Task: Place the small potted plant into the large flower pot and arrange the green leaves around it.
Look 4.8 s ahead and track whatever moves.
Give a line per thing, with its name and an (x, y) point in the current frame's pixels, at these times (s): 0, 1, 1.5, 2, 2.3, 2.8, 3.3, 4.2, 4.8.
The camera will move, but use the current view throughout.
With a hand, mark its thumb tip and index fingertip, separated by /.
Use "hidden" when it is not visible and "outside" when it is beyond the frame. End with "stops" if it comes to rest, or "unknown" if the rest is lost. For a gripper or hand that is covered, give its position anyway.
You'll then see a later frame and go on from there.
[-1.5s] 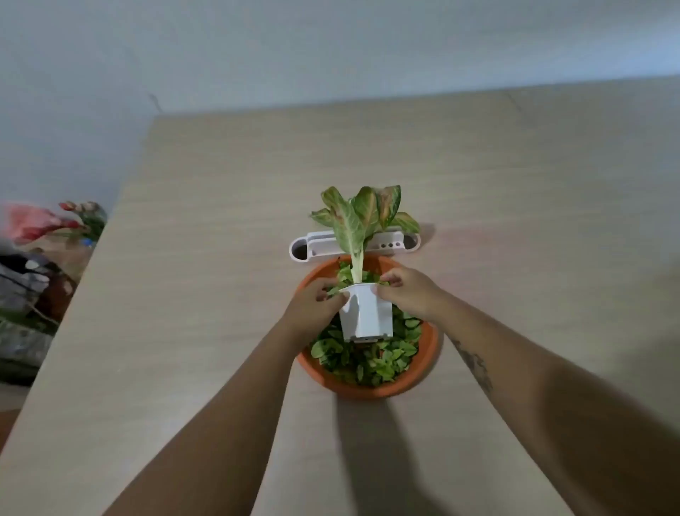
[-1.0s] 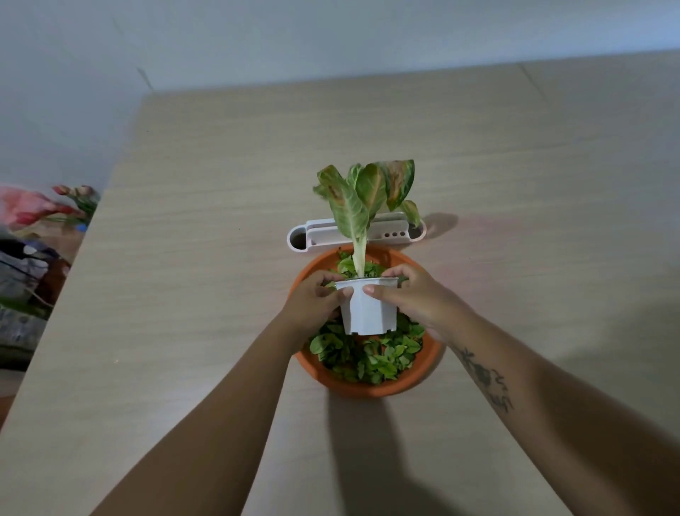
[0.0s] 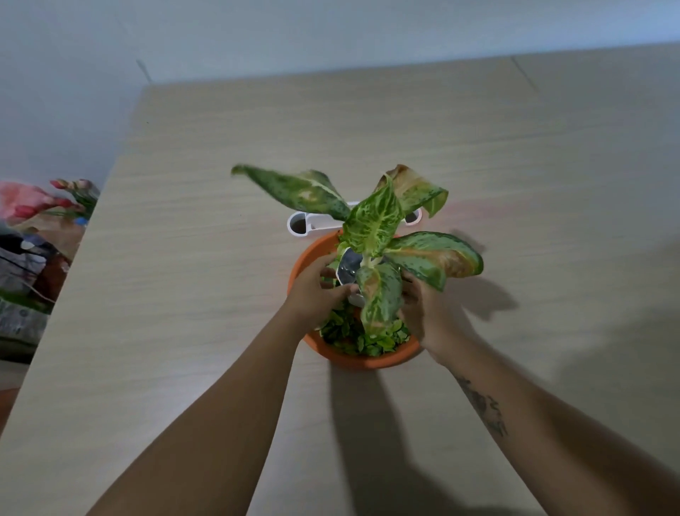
left hand: (357, 283)/(345, 256) (339, 279)/(331, 271) (326, 279)/(328, 272) (345, 331)/(347, 307) (361, 339)/(336, 300) (350, 336)/(344, 311) (338, 317)/(344, 307) (336, 315)/(345, 307) (343, 313)/(349, 312)
right hand: (384, 295)/(386, 274) (395, 284)/(395, 279) (393, 288)/(393, 284) (385, 325)/(385, 306) (383, 331)/(392, 286) (386, 332)/(379, 307) (395, 313)/(385, 301) (386, 320)/(382, 308) (390, 322)/(390, 316)

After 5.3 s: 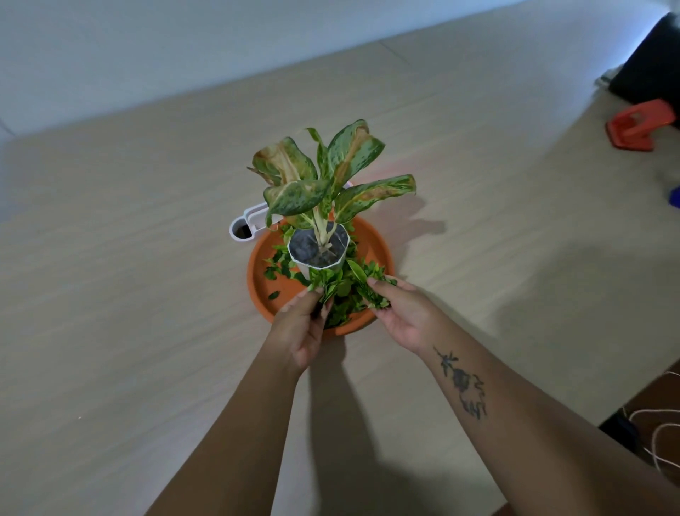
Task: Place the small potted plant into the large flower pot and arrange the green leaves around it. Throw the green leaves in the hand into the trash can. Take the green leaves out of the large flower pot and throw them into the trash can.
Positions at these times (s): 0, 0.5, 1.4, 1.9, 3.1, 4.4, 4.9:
bunch of green leaves: (329, 286) (358, 285) outside outside (632, 454) hidden hidden
bunch of green leaves: (372, 283) (407, 282) outside outside (646, 461) hidden hidden
left hand: (324, 290)/(323, 288) (356, 288)/(355, 285) outside outside (632, 442)/(638, 445) (409, 333)/(404, 334) (350, 315)/(328, 275)
right hand: (367, 280)/(363, 276) (402, 280)/(398, 272) outside outside (666, 472)/(662, 466) (491, 322)/(487, 320) (365, 299)/(350, 263)

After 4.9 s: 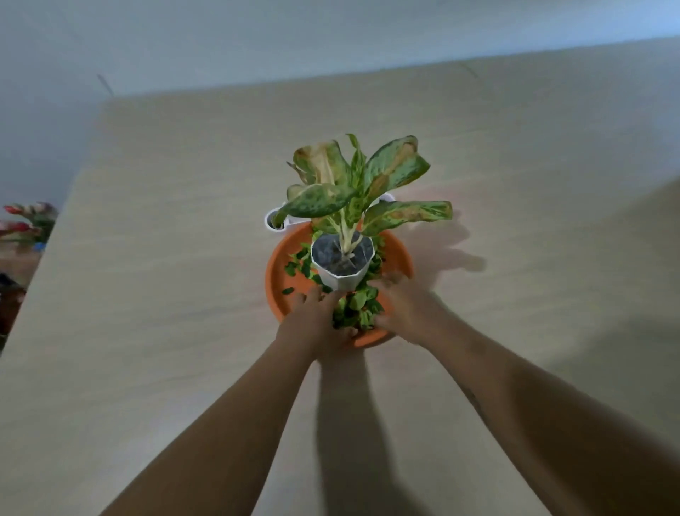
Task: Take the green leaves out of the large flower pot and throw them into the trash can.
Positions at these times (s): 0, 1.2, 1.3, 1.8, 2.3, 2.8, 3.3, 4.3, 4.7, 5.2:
small bunch of green leaves: hidden (331, 308) (331, 305) (329, 293) (392, 307) (568, 384) outside outside hidden hidden
small bunch of green leaves: hidden (370, 293) (373, 289) (376, 285) (442, 306) (635, 400) outside outside hidden hidden
left hand: (354, 331)/(342, 284) (324, 305)/(326, 299) (325, 305)/(323, 303) (333, 291)/(336, 288) (397, 307)/(401, 304) (572, 385)/(576, 387) outside outside outside outside
right hand: (372, 318)/(367, 278) (371, 294)/(369, 290) (370, 295)/(371, 290) (371, 284)/(372, 282) (436, 306)/(438, 303) (626, 399)/(633, 396) outside outside outside outside

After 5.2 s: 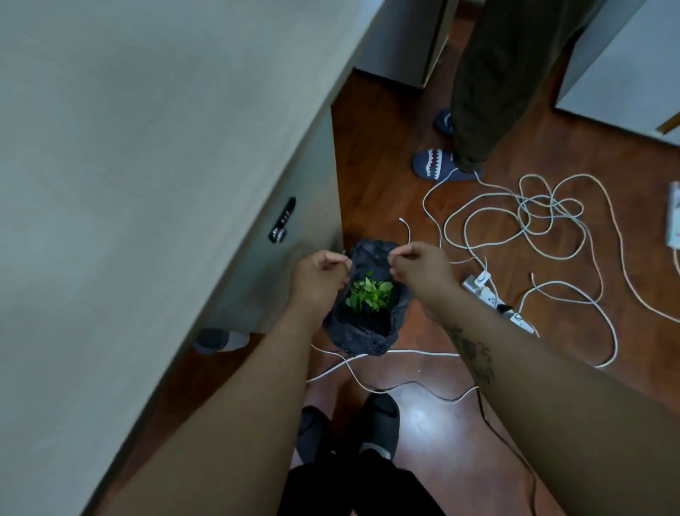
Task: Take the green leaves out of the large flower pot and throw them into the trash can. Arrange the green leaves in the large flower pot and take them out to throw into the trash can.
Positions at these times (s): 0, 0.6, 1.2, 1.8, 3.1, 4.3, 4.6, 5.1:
left hand: (347, 266)/(350, 266) (73, 242)/(70, 246) outside outside outside outside outside outside
right hand: (392, 260)/(387, 259) (170, 194)/(148, 194) outside outside outside outside outside outside

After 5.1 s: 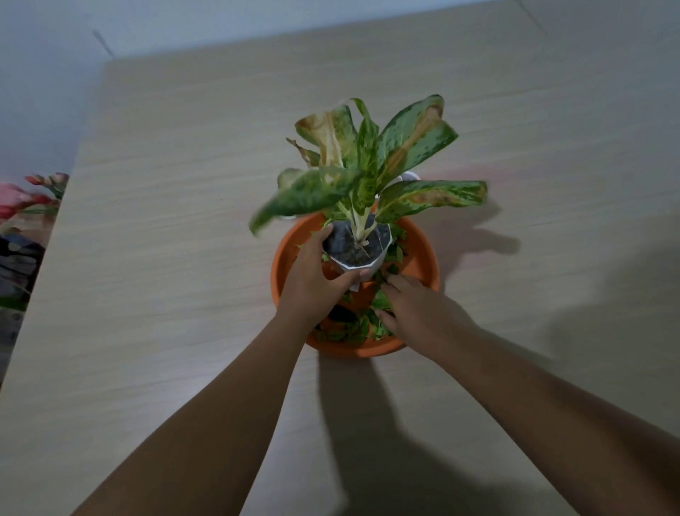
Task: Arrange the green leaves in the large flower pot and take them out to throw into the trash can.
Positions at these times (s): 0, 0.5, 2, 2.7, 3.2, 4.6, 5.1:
handful of green leaves: hidden hidden (344, 319) (348, 317) (332, 294) outside outside
handful of green leaves: hidden (376, 318) (369, 324) (375, 317) (382, 292) outside outside
left hand: (369, 269)/(333, 226) (364, 271)/(329, 226) (347, 334)/(356, 299) (352, 327)/(354, 301) (341, 297)/(338, 295) outside outside
right hand: (376, 310)/(381, 290) (371, 323)/(367, 296) (371, 334)/(363, 310) (373, 328)/(366, 299) (381, 291)/(375, 288) outside outside

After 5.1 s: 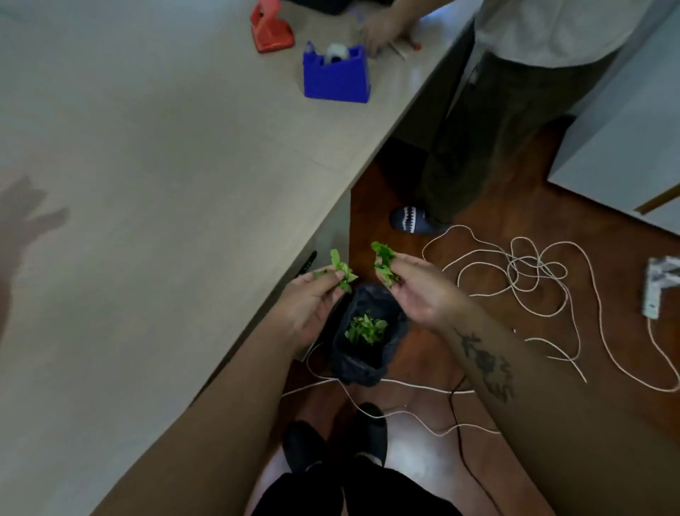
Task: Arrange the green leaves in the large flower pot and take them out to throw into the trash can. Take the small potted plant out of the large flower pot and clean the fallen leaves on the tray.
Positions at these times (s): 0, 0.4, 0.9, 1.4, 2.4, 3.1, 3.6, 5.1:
handful of green leaves: (340, 269) (364, 301) hidden hidden hidden hidden hidden hidden
handful of green leaves: (384, 263) (397, 301) hidden hidden hidden hidden hidden hidden
left hand: (344, 275)/(343, 268) (366, 305)/(365, 301) (360, 315)/(364, 316) (332, 271)/(337, 277) outside outside outside outside
right hand: (385, 264)/(379, 255) (396, 307)/(393, 299) (392, 319)/(387, 316) (366, 259)/(362, 264) outside outside outside outside

